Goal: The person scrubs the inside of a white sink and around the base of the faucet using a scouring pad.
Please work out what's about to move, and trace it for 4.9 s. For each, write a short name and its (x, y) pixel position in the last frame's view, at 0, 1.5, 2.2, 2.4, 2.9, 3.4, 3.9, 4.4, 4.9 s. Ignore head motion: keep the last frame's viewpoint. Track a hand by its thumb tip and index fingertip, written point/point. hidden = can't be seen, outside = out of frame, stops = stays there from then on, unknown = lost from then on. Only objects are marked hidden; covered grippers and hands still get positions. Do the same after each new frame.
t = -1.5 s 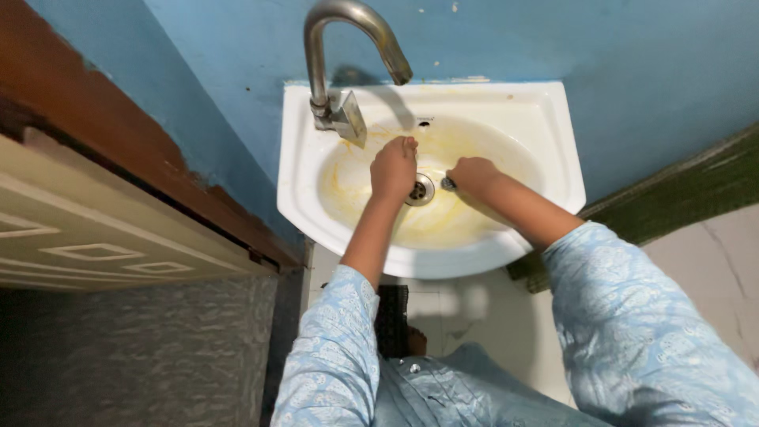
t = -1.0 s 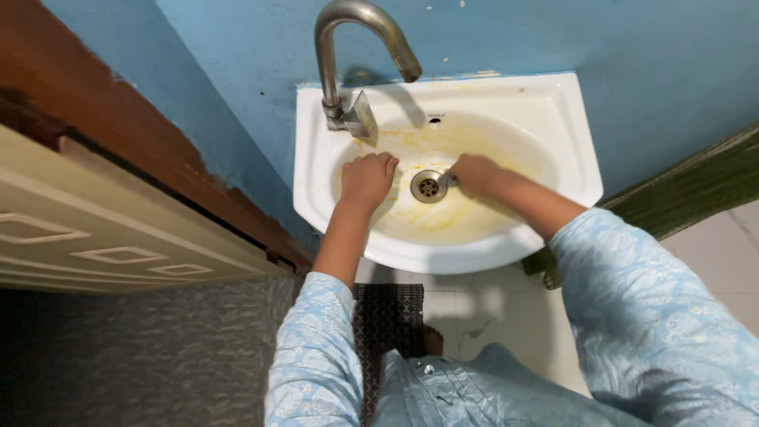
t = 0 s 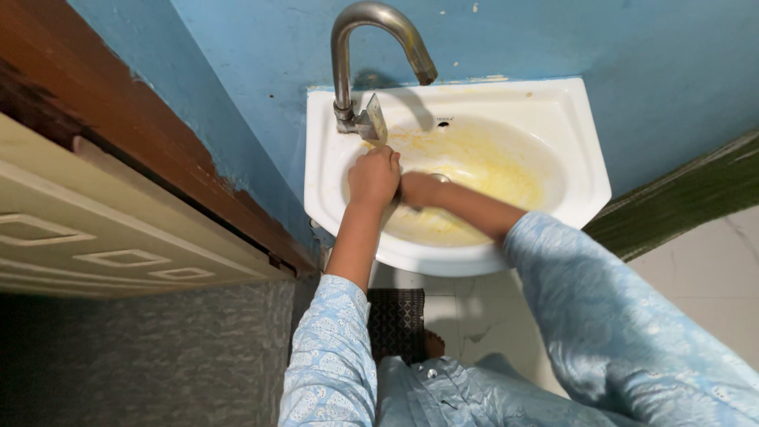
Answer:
steel wool scouring pad: hidden (394, 212) (415, 227) (421, 231) (439, 212) (456, 195) (434, 192) (409, 189) (407, 163)
left hand: (396, 155)/(390, 160) (392, 153)/(386, 162) (389, 159)/(387, 163) (389, 158)/(387, 162) (391, 159)/(390, 162) (389, 157)/(387, 161) (392, 156)/(388, 160) (391, 153)/(387, 159) (377, 130)/(379, 132)
right hand: (398, 202)/(409, 204) (398, 215)/(393, 212) (394, 219)/(386, 218) (436, 230)/(433, 233) (390, 215)/(382, 214) (459, 197)/(463, 195) (427, 228)/(428, 229) (423, 196)/(414, 188) (425, 169)/(408, 161)

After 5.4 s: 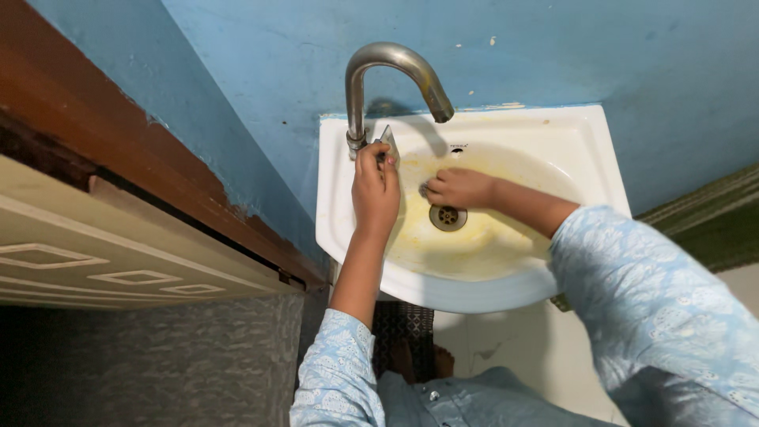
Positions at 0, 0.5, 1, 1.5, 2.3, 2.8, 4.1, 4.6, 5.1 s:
steel wool scouring pad: (426, 190) (427, 191) (439, 142) (464, 127) (385, 218) (412, 161) (405, 170) (430, 204) (453, 235)
left hand: (389, 159)/(385, 148) (390, 162)/(387, 148) (393, 162)/(392, 153) (393, 161)/(391, 154) (368, 151)/(363, 136) (338, 152)/(340, 145) (332, 149)/(336, 144) (331, 150)/(335, 145) (339, 154)/(344, 148)
right hand: (446, 198)/(429, 195) (440, 199)/(430, 195) (454, 160)/(440, 154) (479, 150)/(467, 141) (397, 232)/(389, 223) (417, 177)/(411, 153) (412, 180)/(409, 177) (440, 199)/(424, 192) (461, 240)/(449, 238)

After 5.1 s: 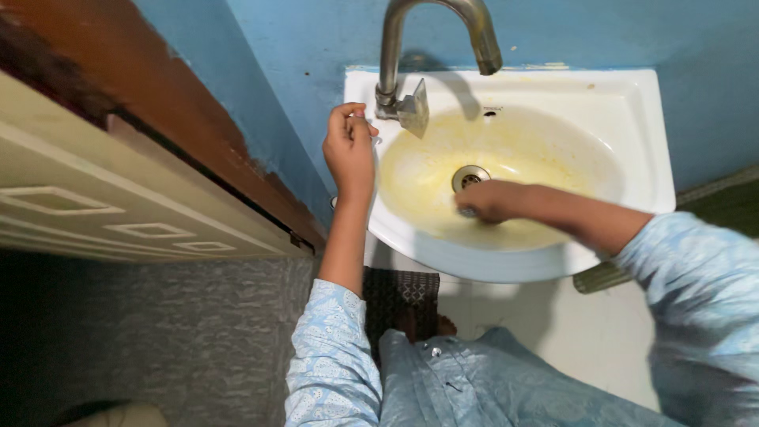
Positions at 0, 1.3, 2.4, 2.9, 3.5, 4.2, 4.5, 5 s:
steel wool scouring pad: (467, 210) (504, 117) (586, 178) (558, 248) (537, 228) (547, 247) (501, 252) (354, 160)
left hand: (359, 114)/(363, 109) (359, 114)/(363, 111) (362, 114)/(362, 114) (362, 112)/(362, 112) (399, 134)/(404, 130) (529, 259)/(539, 239) (481, 255)/(499, 241) (341, 174)/(347, 156)
right hand: (476, 215)/(463, 213) (527, 133)/(508, 129) (608, 192)/(584, 173) (560, 253)/(556, 249) (544, 242)/(537, 225) (537, 254)/(543, 238) (511, 257)/(512, 244) (367, 162)/(360, 156)

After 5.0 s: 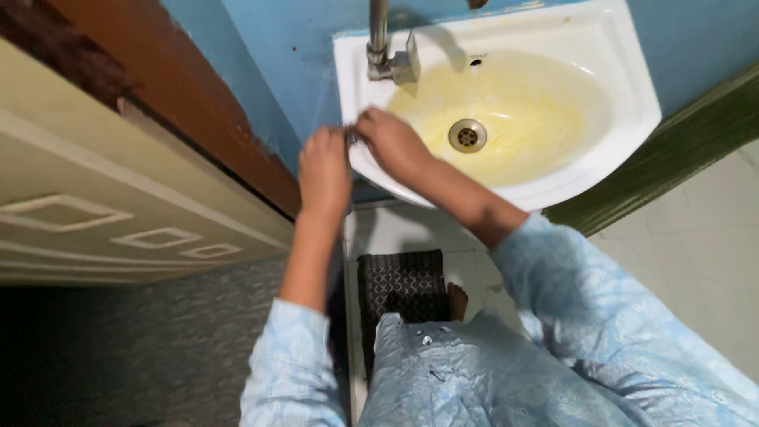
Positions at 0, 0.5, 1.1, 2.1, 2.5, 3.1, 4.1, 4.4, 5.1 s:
steel wool scouring pad: (351, 135) (355, 153) (503, 201) (625, 167) (499, 210) (351, 135) (361, 123) (359, 90) (350, 153)
left hand: (339, 151)/(343, 132) (344, 167)/(345, 149) (497, 222)/(503, 205) (603, 169)/(611, 158) (477, 226)/(490, 208) (338, 147)/(348, 130) (348, 127)/(353, 124) (344, 90)/(350, 89) (346, 162)/(343, 148)
right hand: (364, 136)/(356, 131) (366, 161)/(358, 151) (513, 213)/(508, 197) (632, 172)/(631, 156) (509, 222)/(502, 203) (363, 142)/(356, 135) (369, 130)/(363, 126) (366, 86)/(359, 83) (366, 160)/(351, 143)

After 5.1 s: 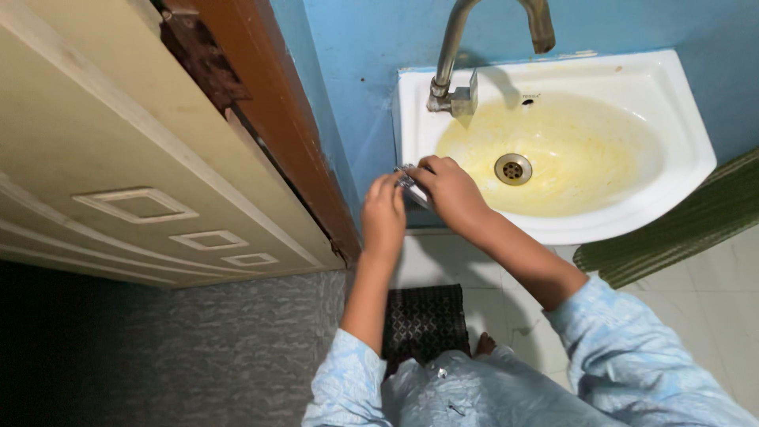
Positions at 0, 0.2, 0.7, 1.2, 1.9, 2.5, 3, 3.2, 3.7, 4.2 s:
steel wool scouring pad: (406, 179) (401, 151) (385, 97) (392, 137) (496, 216) hidden hidden hidden (695, 84) (706, 167)
left hand: (399, 188)/(398, 173) (394, 157)/(395, 145) (383, 99)/(388, 83) (384, 144)/(391, 128) (482, 221)/(489, 213) (627, 237)/(637, 228) (695, 179)/(698, 174) (713, 151)/(714, 146) (662, 89)/(666, 86) (664, 174)/(683, 167)
right hand: (422, 187)/(408, 170) (417, 161)/(406, 147) (402, 113)/(401, 102) (411, 159)/(405, 143) (512, 232)/(502, 211) (658, 251)/(652, 224) (720, 179)/(721, 163) (715, 153)/(718, 138) (717, 82)/(704, 68) (731, 173)/(717, 153)

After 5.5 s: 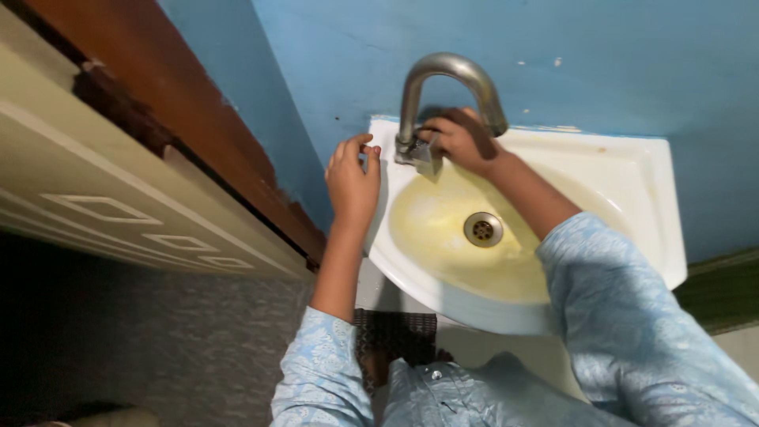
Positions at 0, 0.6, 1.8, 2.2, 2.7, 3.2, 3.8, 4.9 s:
steel wool scouring pad: (434, 140) (438, 150) (541, 101) (443, 58) (471, 81) (490, 104) (441, 58) (468, 71)
left hand: (376, 150)/(370, 139) (377, 148)/(373, 141) (388, 159)/(386, 149) (389, 157)/(386, 148) (392, 161)/(387, 152) (463, 65)/(465, 37) (425, 39)/(438, 40) (455, 24)/(447, 41)
right hand: (435, 146)/(421, 133) (448, 159)/(433, 149) (540, 114)/(561, 90) (472, 65)/(444, 54) (453, 86)/(460, 56) (469, 103)/(495, 70) (432, 72)/(442, 30) (446, 80)/(468, 42)

